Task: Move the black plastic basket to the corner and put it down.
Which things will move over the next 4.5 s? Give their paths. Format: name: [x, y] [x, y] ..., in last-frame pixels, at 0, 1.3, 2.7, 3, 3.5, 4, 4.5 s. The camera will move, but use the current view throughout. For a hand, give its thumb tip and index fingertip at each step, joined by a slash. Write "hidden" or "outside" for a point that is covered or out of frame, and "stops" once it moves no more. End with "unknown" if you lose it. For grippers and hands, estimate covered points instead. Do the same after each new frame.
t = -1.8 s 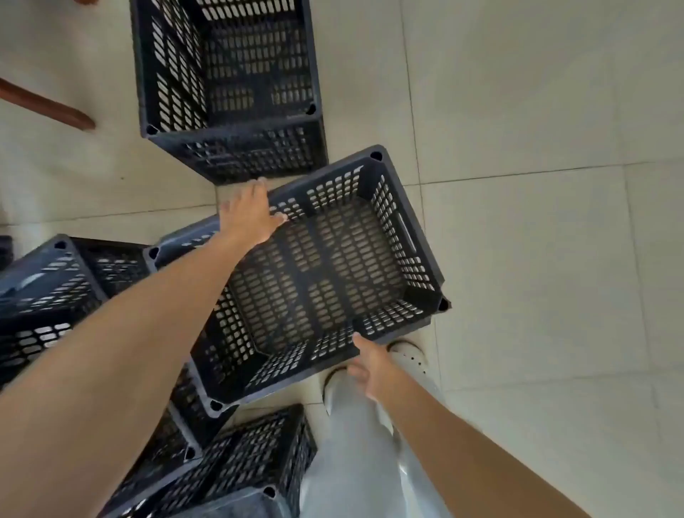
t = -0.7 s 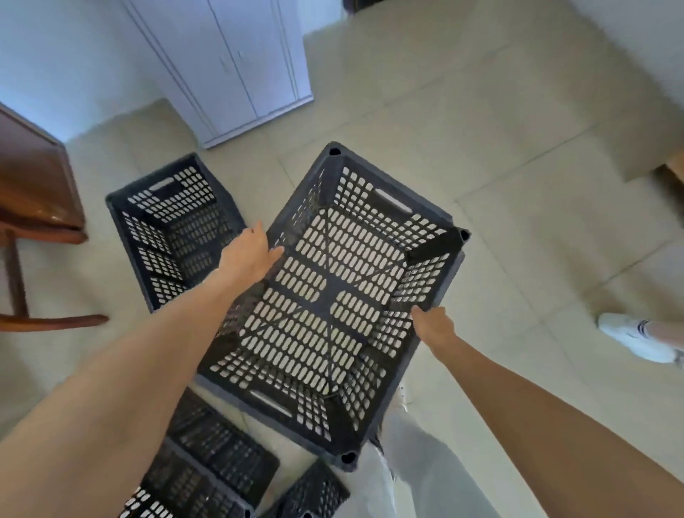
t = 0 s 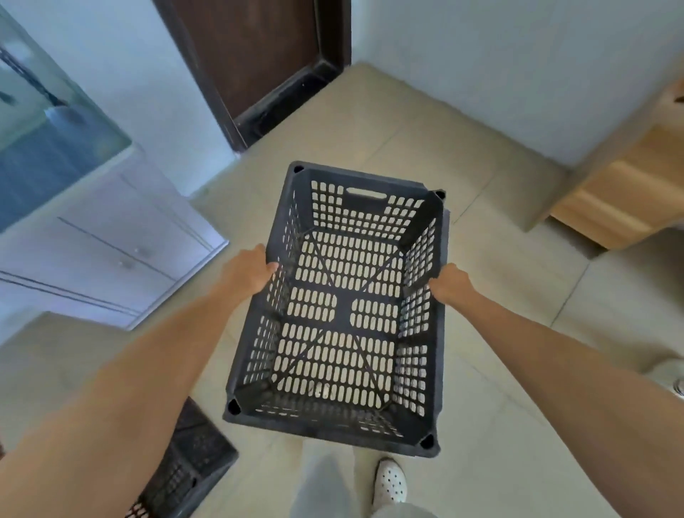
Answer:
black plastic basket: [342, 308] [458, 49] [453, 101] [453, 103] [458, 92] [467, 74] outside
left hand: [275, 262]/[261, 259] [412, 63]/[405, 68] [429, 106]/[422, 108] [422, 109]/[426, 112] [426, 103]/[429, 106] [442, 85]/[445, 86] outside
right hand: [431, 283]/[438, 285] [501, 28]/[502, 28] [462, 83]/[463, 77] [447, 128]/[445, 125] [459, 120]/[453, 113] [470, 99]/[467, 98] outside

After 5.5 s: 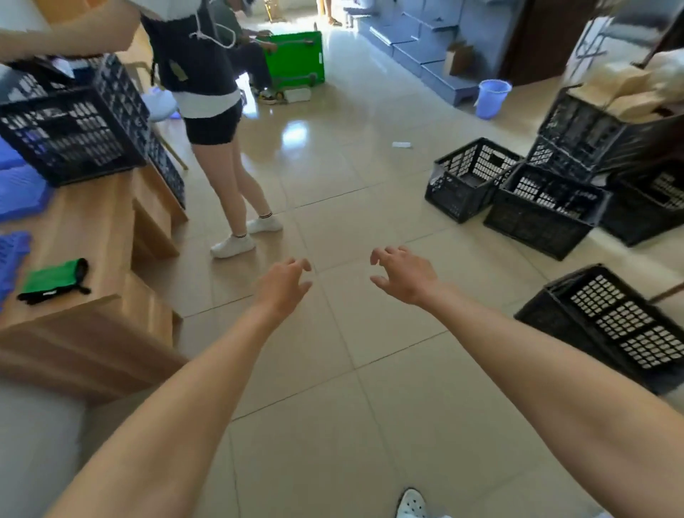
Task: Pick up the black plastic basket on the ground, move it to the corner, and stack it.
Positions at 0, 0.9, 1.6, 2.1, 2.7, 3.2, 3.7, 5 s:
black plastic basket: [470, 178] [470, 178] [470, 178] [470, 178] [474, 179] [472, 168] [467, 132] [452, 250]
left hand: [310, 280]/[308, 268] [507, 125]/[505, 120] [511, 88]/[508, 87] [495, 103]/[492, 103] [470, 150]/[457, 146] [470, 134]/[462, 134] [466, 88]/[452, 99] [496, 245]/[514, 250]
right hand: [371, 274]/[374, 260] [562, 130]/[565, 130] [546, 91]/[547, 95] [521, 116]/[521, 120] [497, 169]/[504, 177] [501, 157]/[506, 166] [508, 99]/[511, 112] [425, 177]/[420, 181]

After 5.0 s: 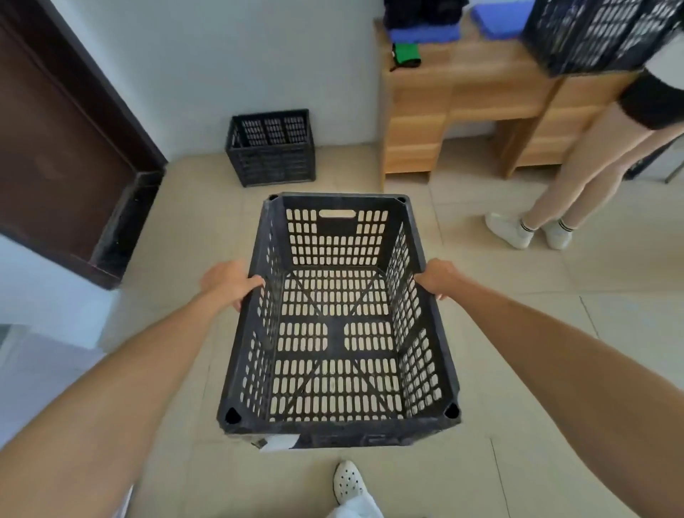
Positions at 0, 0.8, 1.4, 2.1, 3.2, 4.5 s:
black plastic basket: [338, 323] [256, 149] [252, 97] [248, 107] [244, 106] [258, 95]
left hand: [260, 276]/[245, 293] [190, 116]/[186, 126] [205, 73]/[203, 75] [216, 101]/[214, 100] [218, 107]/[223, 109] [255, 97]/[255, 100]
right hand: [417, 273]/[427, 281] [295, 100]/[299, 103] [278, 58]/[281, 58] [260, 63]/[259, 65] [243, 98]/[247, 100] [287, 99]/[278, 98]

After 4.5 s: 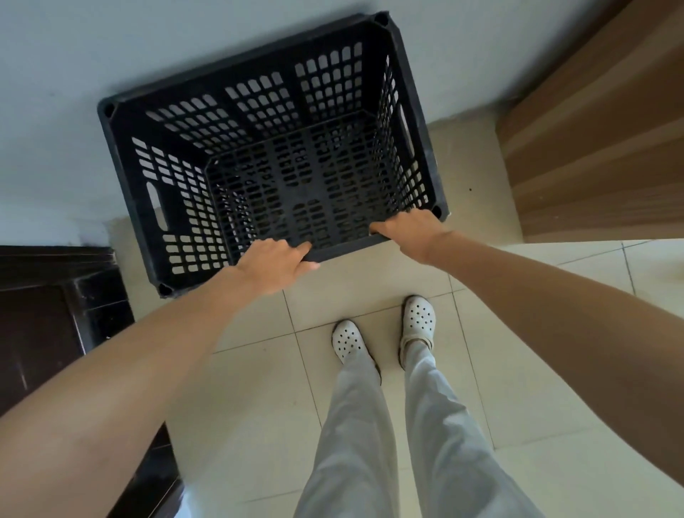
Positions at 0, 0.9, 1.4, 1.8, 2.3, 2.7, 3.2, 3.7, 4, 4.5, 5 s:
black plastic basket: [280, 166] [286, 174] [294, 167] [304, 158] [292, 173] [282, 176] [279, 177] [253, 175] [252, 178] [242, 174] [242, 174]
left hand: [319, 259]/[306, 238] [324, 271]/[306, 258] [383, 101]/[391, 60] [428, 84]/[422, 54] [321, 104]/[316, 55] [191, 126]/[182, 80] [188, 155]/[171, 89] [189, 245]/[199, 238] [189, 242]/[203, 229] [151, 210]/[166, 176] [428, 263]/[454, 238]
right hand: [407, 231]/[371, 218] [378, 254]/[377, 232] [414, 132]/[436, 79] [408, 126]/[423, 90] [382, 96]/[386, 42] [239, 110]/[212, 69] [233, 125]/[203, 68] [121, 208]/[105, 180] [120, 209]/[105, 185] [231, 170]/[235, 141] [549, 379]/[554, 343]

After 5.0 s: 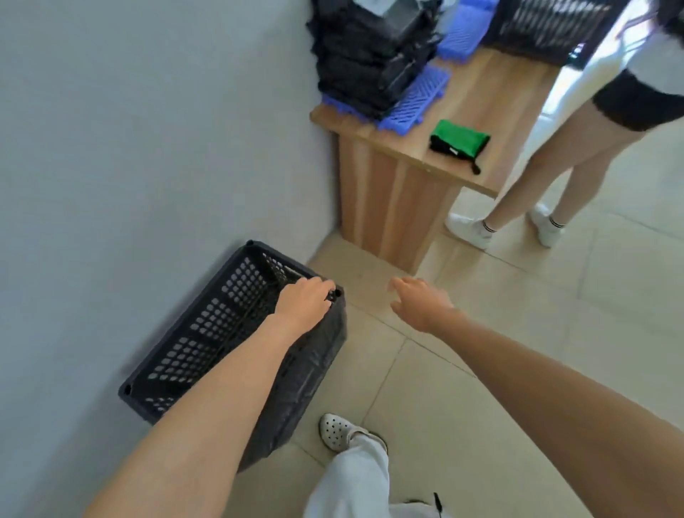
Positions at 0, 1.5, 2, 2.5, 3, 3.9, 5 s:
left hand: [329, 298]/[332, 285] outside outside outside outside outside outside
right hand: [394, 298]/[392, 289] outside outside outside outside outside outside

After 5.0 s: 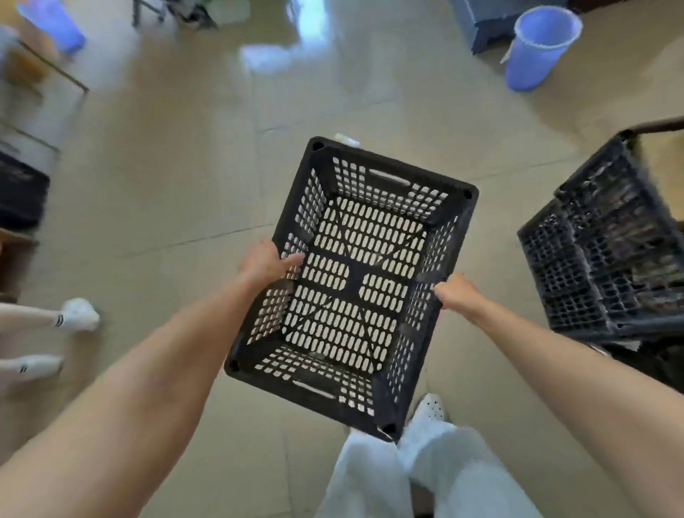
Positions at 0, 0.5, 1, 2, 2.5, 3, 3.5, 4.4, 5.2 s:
black plastic basket: [353, 286] [276, 356] outside outside outside outside outside outside outside
left hand: [305, 254]/[274, 251] [188, 387]/[178, 406] outside outside unknown
right hand: [440, 291]/[444, 290] [315, 293]/[325, 280] [78, 501]/[100, 481] outside outside outside outside outside outside

